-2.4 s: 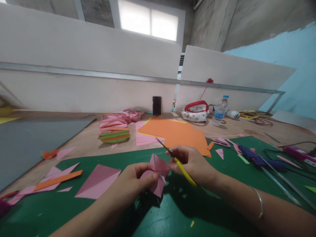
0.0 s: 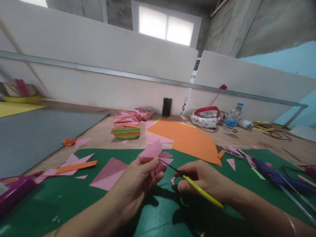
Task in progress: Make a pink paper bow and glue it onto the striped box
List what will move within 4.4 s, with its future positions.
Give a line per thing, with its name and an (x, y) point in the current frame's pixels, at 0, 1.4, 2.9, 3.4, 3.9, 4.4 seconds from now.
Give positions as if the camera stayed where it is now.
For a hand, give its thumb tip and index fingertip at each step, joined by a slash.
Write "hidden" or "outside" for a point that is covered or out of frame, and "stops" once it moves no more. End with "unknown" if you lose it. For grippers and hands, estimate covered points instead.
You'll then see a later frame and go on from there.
right hand: (174, 190)/(182, 192) (178, 193)/(176, 188) (177, 190)/(177, 191) (177, 193)/(181, 193) (176, 192)/(188, 197) (177, 194)/(191, 197)

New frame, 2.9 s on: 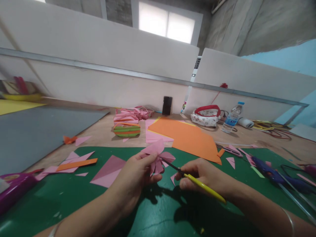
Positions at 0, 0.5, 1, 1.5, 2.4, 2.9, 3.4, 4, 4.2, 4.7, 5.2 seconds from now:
pink paper bow cutout: (158, 156) (159, 159) (159, 159) (159, 159) (159, 157) (161, 160) (164, 162) stops
left hand: (160, 154)/(161, 156) (160, 156)/(162, 162) (161, 155)/(162, 164) (160, 155)/(159, 166) (165, 159)/(166, 163) (169, 168)/(171, 165) (172, 169)/(170, 165) (171, 170)/(167, 165) (169, 171)/(168, 167) (173, 171)/(169, 167) (175, 171)/(172, 166)
right hand: (177, 187)/(177, 188) (177, 190)/(181, 190) (175, 190)/(188, 194) (177, 191)/(191, 195) (177, 189)/(186, 192) (176, 191)/(183, 192) (177, 191)/(175, 186) (175, 193)/(174, 188) (174, 191)/(174, 188) (174, 191)/(183, 193) (175, 190)/(183, 192)

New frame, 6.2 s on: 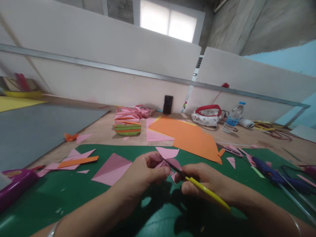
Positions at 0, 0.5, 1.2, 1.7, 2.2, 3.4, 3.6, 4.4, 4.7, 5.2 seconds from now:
yellow-handled scissors: (191, 180) (200, 171) (191, 169) (190, 169) (193, 168) (189, 177) (189, 178) (190, 178) (189, 177) (188, 176)
pink paper bow cutout: (166, 161) (155, 147) (171, 167) (169, 168) (162, 156) stops
left hand: (176, 170)/(174, 165) (165, 155)/(159, 153) (177, 167)/(174, 169) (172, 169)/(171, 165) (168, 159)/(166, 154) (169, 161)/(165, 149) (169, 161)/(165, 149) (166, 161)/(164, 152) (166, 159)/(164, 150) (168, 161)/(165, 156)
right hand: (178, 190)/(178, 189) (187, 187)/(185, 174) (175, 180)/(174, 163) (177, 180)/(176, 164) (178, 175)/(178, 167) (180, 194)/(190, 186) (179, 197)/(186, 186) (178, 192)/(184, 185) (179, 192)/(188, 184) (179, 191)/(185, 180)

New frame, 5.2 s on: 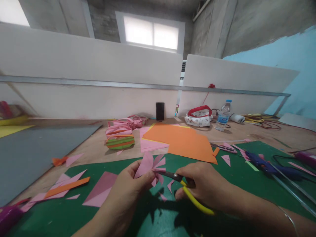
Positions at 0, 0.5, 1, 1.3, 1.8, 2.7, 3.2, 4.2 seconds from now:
yellow-handled scissors: (183, 183) (182, 184) (180, 186) (180, 186) (180, 186) (187, 179) (182, 175) (181, 175)
pink paper bow cutout: (152, 168) (154, 169) (156, 171) (156, 172) (156, 173) (149, 166) (159, 173) (157, 174)
left hand: (160, 171)/(158, 167) (162, 173)/(159, 166) (165, 179)/(160, 169) (163, 180)/(161, 170) (164, 180)/(162, 170) (157, 169)/(155, 163) (167, 180)/(167, 172) (164, 177)/(162, 168)
right hand: (175, 200)/(180, 188) (173, 202)/(181, 190) (172, 210)/(183, 191) (170, 209)/(182, 191) (170, 205)/(180, 189) (177, 196)/(181, 182) (173, 184)/(169, 169) (174, 180)/(169, 172)

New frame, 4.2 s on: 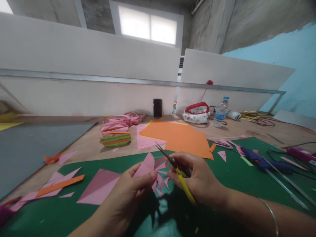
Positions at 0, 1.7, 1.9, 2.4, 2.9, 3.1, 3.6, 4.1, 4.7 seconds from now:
yellow-handled scissors: (178, 171) (176, 174) (177, 172) (182, 161) (182, 162) (182, 164) (182, 164) (182, 164) (188, 153)
pink paper bow cutout: (154, 170) (165, 196) (165, 190) (162, 176) (163, 179) (163, 185) (164, 188) (164, 185) (160, 179)
left hand: (160, 173)/(159, 164) (174, 200)/(172, 186) (172, 188)/(167, 171) (170, 182)/(165, 186) (169, 182)/(166, 186) (169, 186)/(164, 192) (169, 188)/(163, 194) (171, 187)/(162, 192) (163, 174)/(161, 175)
right hand: (171, 177)/(166, 168) (169, 186)/(164, 172) (168, 185)/(164, 171) (170, 170)/(170, 155) (169, 172)/(169, 157) (169, 173)/(169, 157) (170, 175)/(169, 158) (170, 175)/(169, 157) (176, 157)/(176, 145)

